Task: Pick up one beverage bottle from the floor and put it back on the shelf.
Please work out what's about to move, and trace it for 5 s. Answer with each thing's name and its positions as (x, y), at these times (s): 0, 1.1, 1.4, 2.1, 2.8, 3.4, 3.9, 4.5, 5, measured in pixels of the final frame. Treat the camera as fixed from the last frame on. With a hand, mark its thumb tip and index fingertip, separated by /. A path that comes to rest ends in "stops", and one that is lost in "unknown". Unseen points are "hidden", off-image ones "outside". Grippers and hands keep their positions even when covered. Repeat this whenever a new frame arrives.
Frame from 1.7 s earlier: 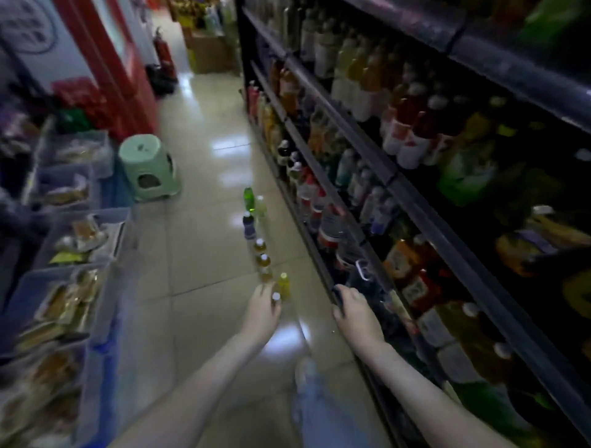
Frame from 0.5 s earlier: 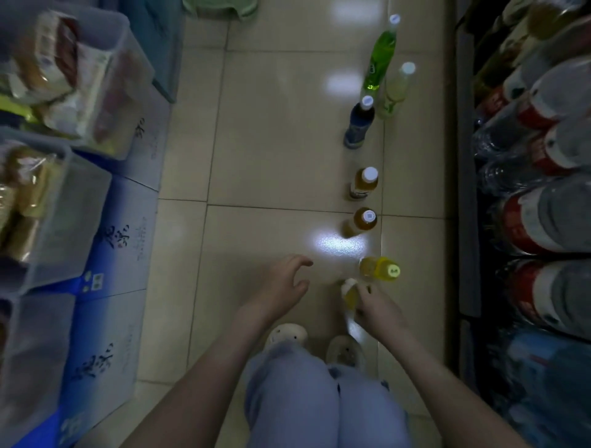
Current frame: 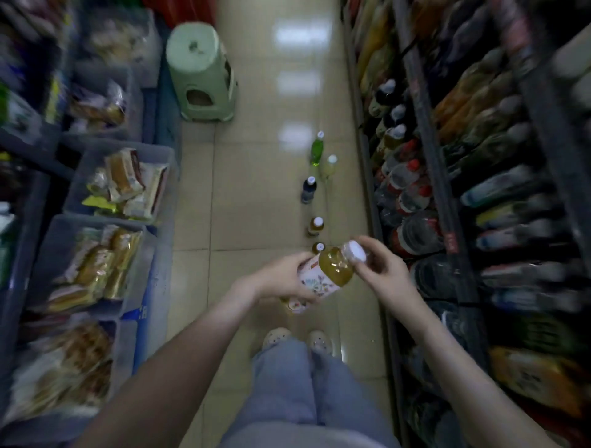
tea bottle with white fruit-print label: (321, 275) (552, 136) (552, 126) (499, 4) outside outside outside outside outside
left hand: (318, 303)/(319, 273) (540, 148)/(530, 144) (540, 121)/(534, 128) (469, 27)/(469, 38) outside outside outside outside outside
right hand: (349, 264)/(349, 243) (573, 126)/(533, 135) (569, 115)/(549, 122) (529, 0)/(529, 20) outside outside outside outside outside

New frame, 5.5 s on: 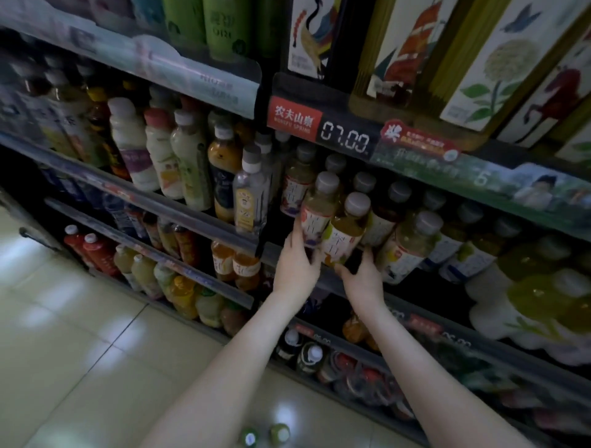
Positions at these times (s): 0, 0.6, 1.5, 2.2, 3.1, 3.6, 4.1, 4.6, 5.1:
left hand: (321, 248)/(298, 215) outside/(265, 437) outside outside unknown
right hand: (339, 260)/(361, 239) outside/(320, 440) outside outside unknown

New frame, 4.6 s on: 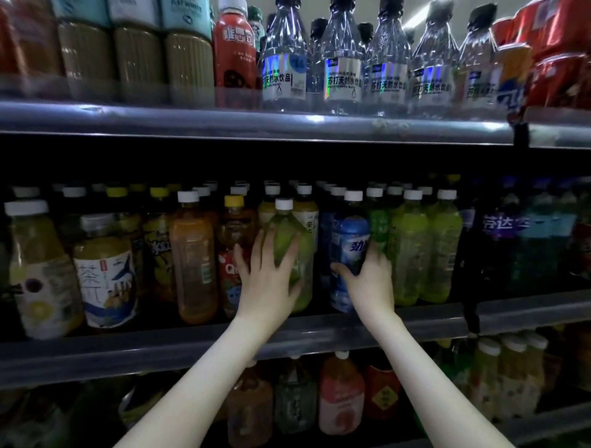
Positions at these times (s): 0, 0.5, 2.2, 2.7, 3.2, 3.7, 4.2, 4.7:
wide green bottle with white cap: (285, 254) (287, 258) outside outside (90, 427) (92, 419) stops
left hand: (298, 282)/(291, 234) (277, 279)/(268, 228) outside outside/(72, 420) outside/(65, 394) outside/(70, 406) outside outside
right hand: (334, 260)/(367, 236) (267, 272)/(308, 213) outside outside/(108, 417) outside/(109, 399) outside/(97, 392) outside outside

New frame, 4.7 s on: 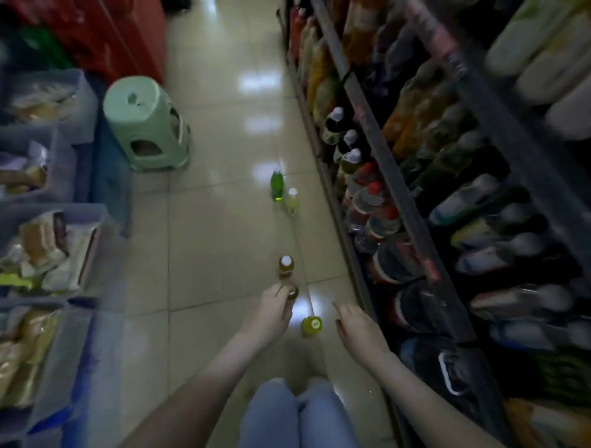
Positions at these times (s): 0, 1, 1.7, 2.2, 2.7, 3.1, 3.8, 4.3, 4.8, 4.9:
yellow bottle with yellow cap: (311, 325) (320, 321) outside outside outside outside outside outside outside outside
left hand: (288, 301)/(290, 289) (309, 348)/(309, 298) outside outside outside outside outside outside outside outside
right hand: (341, 318)/(335, 298) (324, 334)/(323, 321) outside unknown

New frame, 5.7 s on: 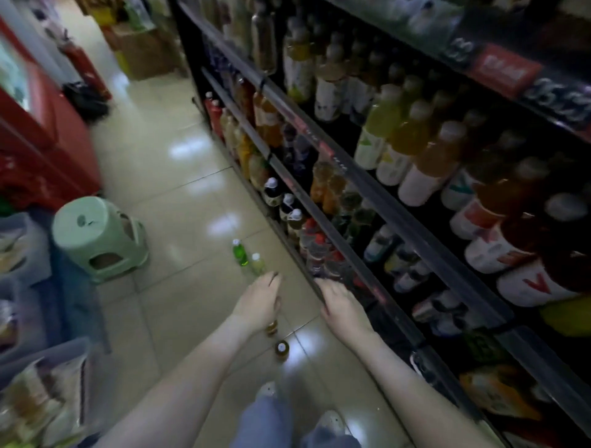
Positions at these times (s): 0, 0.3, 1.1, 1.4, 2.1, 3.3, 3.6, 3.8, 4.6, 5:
slim amber tea bottle with white label: (282, 349) (282, 349) (275, 346) (256, 322) (389, 316) hidden hidden hidden hidden hidden
left hand: (278, 294)/(282, 268) (244, 313)/(245, 293) (233, 344)/(232, 335) (241, 341)/(240, 312) (403, 347)/(409, 315) unknown
right hand: (322, 299)/(317, 274) (295, 336)/(285, 317) (277, 347)/(274, 341) (263, 321)/(262, 316) (385, 309)/(389, 296) unknown

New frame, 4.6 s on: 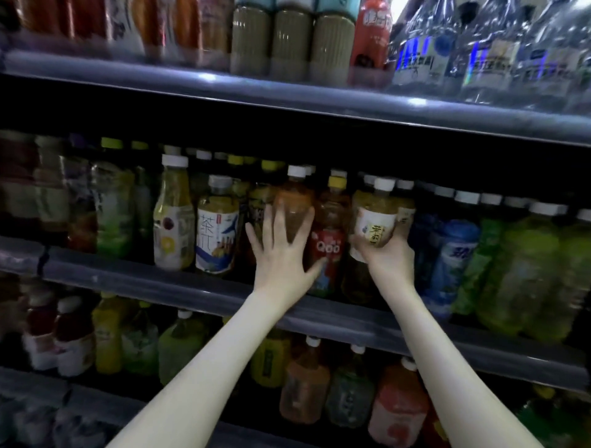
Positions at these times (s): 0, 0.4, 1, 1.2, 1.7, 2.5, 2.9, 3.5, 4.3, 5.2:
slim amber tea bottle with white label: (373, 238) (370, 237) (368, 223) (368, 223) (368, 223) hidden hidden hidden hidden hidden
red Qoo bottle with yellow cap: (329, 237) (329, 237) (350, 244) (422, 280) outside outside outside outside outside hidden
left hand: (325, 257)/(307, 207) (319, 257)/(309, 209) (315, 282)/(299, 231) (391, 341)/(370, 274) outside outside outside outside outside outside
right hand: (352, 233)/(372, 228) (340, 235)/(384, 208) (318, 265)/(364, 239) (374, 311)/(424, 278) outside outside outside outside outside outside

